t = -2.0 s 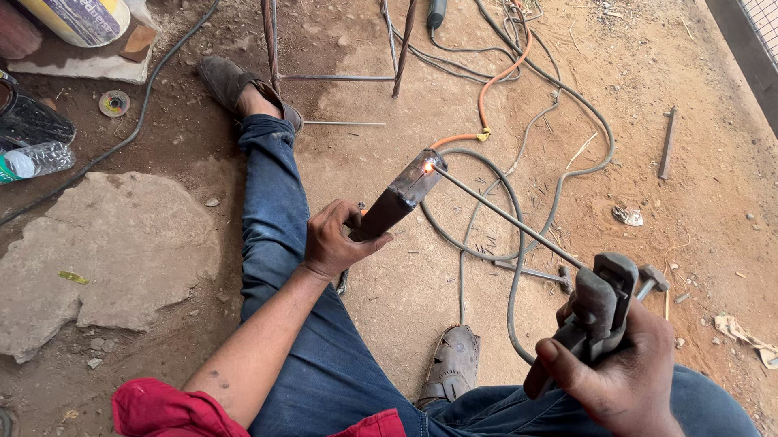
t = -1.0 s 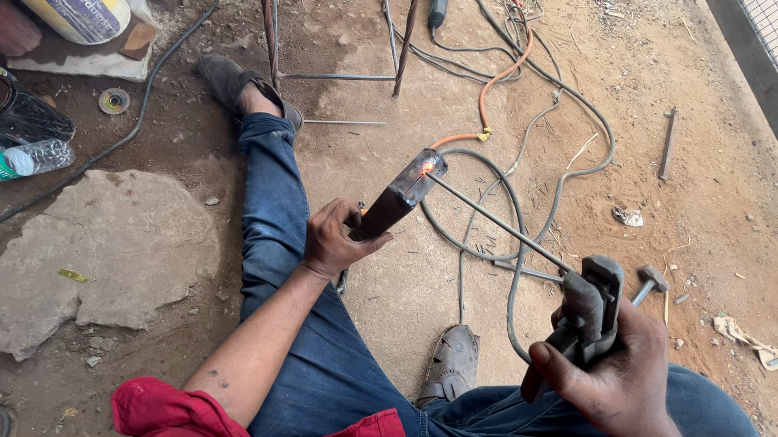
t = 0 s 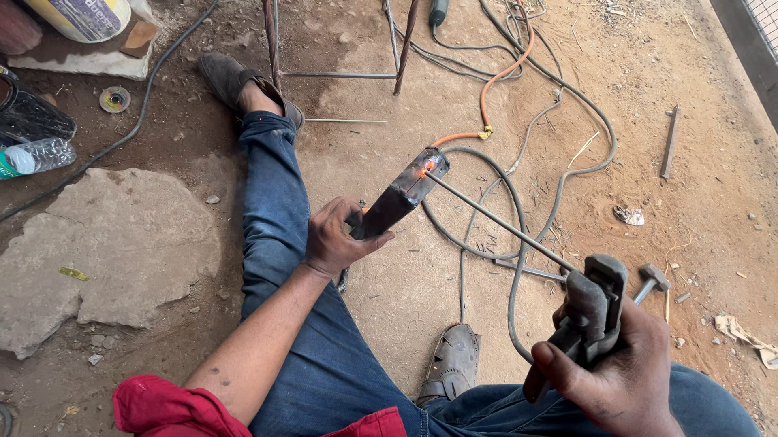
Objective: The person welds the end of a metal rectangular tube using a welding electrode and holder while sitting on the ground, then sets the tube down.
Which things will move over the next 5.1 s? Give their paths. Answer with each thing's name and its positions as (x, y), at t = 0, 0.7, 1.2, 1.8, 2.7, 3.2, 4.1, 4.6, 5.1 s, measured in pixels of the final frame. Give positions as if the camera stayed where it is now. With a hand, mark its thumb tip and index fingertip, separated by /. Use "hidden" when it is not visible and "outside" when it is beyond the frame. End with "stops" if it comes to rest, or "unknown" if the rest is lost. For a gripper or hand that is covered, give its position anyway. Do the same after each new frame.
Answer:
rectangular metal tube: (396, 199) (396, 198) (395, 199) (395, 198) (391, 203) (396, 199) (387, 191) (382, 174) (383, 176)
black welding holder with electrode: (583, 322) (598, 324) (591, 324) (595, 323) (584, 327) (623, 318) (645, 291) (647, 175) (590, 178)
left hand: (392, 235)/(358, 223) (391, 234)/(357, 220) (392, 234)/(358, 221) (390, 234)/(357, 222) (390, 235)/(356, 223) (390, 235)/(357, 222) (379, 224)/(358, 196) (375, 181)/(354, 150) (373, 182)/(363, 160)
right hand: (546, 349)/(566, 316) (554, 350)/(575, 317) (549, 350)/(571, 319) (552, 348)/(572, 317) (543, 352)/(558, 322) (571, 337)/(596, 306) (596, 299)/(614, 281) (616, 163)/(629, 170) (561, 161)/(571, 167)

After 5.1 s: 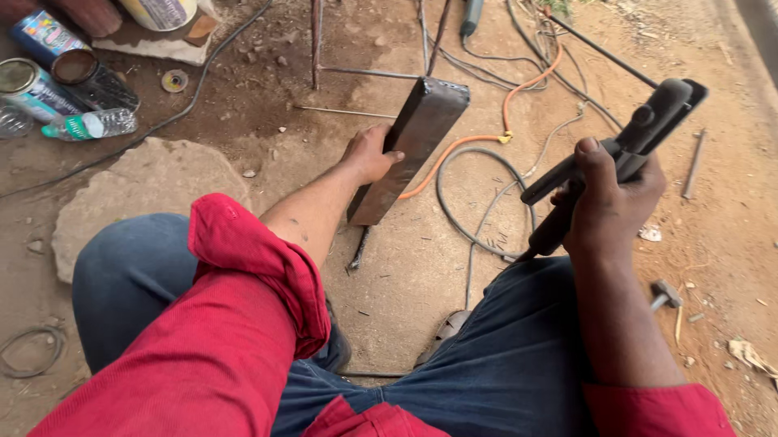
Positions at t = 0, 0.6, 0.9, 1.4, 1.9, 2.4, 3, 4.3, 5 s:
rectangular metal tube: (408, 148) (341, 192) (329, 189) (307, 195) (307, 195) (307, 195) (318, 201) (312, 219) (336, 118)
black welding holder with electrode: (614, 164) (581, 177) (620, 254) (637, 238) (607, 271) (524, 297) (468, 288) (480, 292) (521, 285)
left hand: (401, 155)/(393, 133) (342, 205)/(353, 194) (337, 193)/(346, 178) (310, 180)/(302, 172) (339, 159)/(348, 142) (335, 173)/(342, 155) (320, 222)/(338, 190) (325, 236)/(334, 226) (322, 152)/(333, 124)
right hand: (586, 144)/(597, 151) (600, 153)/(605, 149) (654, 221)/(648, 226) (633, 229)/(626, 224) (590, 258)/(607, 257) (500, 301)/(515, 294) (455, 281)/(472, 273) (463, 282)/(481, 279) (519, 265)/(540, 257)

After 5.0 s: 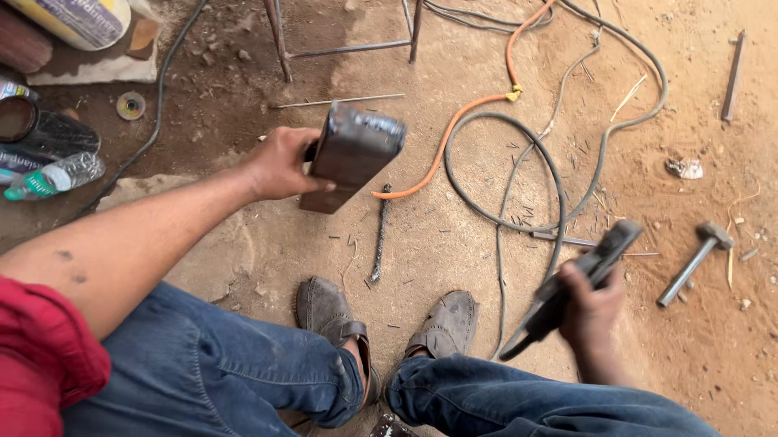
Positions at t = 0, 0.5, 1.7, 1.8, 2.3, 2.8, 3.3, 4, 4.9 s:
rectangular metal tube: (349, 158) (414, 162) (438, 187) (441, 185) (448, 181) (454, 181) (451, 169) (463, 171) (453, 177)
black welding holder with electrode: (571, 286) (764, 244) (644, 354) (643, 356) (597, 336) (601, 336) (610, 343) (606, 341) (582, 332)
left hand: (335, 188)/(339, 154) (399, 184)/(396, 156) (418, 208)/(424, 167) (419, 207)/(425, 169) (423, 206)/(420, 168) (420, 207)/(417, 176) (424, 195)/(417, 166) (432, 200)/(423, 172) (416, 200)/(413, 169)
right hand: (567, 268)/(586, 252) (775, 197)/outside (572, 352)/(634, 323) (560, 359)/(628, 327) (524, 338)/(589, 316) (531, 336)/(591, 317) (540, 338)/(596, 321) (536, 336)/(594, 319) (518, 335)/(578, 310)

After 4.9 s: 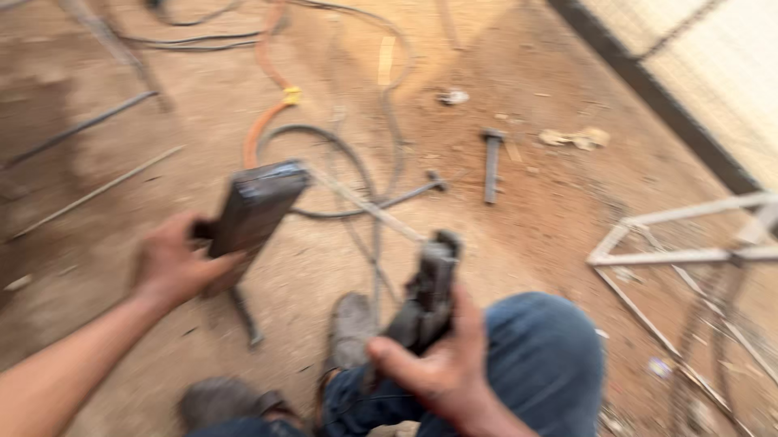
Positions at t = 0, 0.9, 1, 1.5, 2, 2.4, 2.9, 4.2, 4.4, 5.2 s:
rectangular metal tube: (253, 222) (279, 211) (279, 211) (250, 227) (248, 226) (250, 227) (252, 226) (241, 229) (242, 231) (280, 210)
black welding holder with electrode: (422, 303) (444, 294) (445, 293) (401, 311) (404, 311) (405, 309) (409, 302) (403, 303) (408, 302) (444, 289)
left hand: (238, 257)/(216, 229) (261, 245)/(245, 219) (262, 247)/(246, 219) (230, 260)/(214, 224) (232, 257)/(213, 225) (232, 257)/(215, 225) (233, 257)/(217, 225) (223, 262)/(203, 230) (220, 266)/(201, 232) (262, 247)/(244, 220)
right hand: (374, 345)/(413, 285) (398, 327)/(432, 280) (399, 327)/(433, 279) (361, 347)/(396, 280) (362, 346)/(397, 284) (364, 343)/(399, 281) (366, 336)/(402, 282) (365, 336)/(401, 269) (370, 335)/(407, 265) (402, 319)/(433, 272)

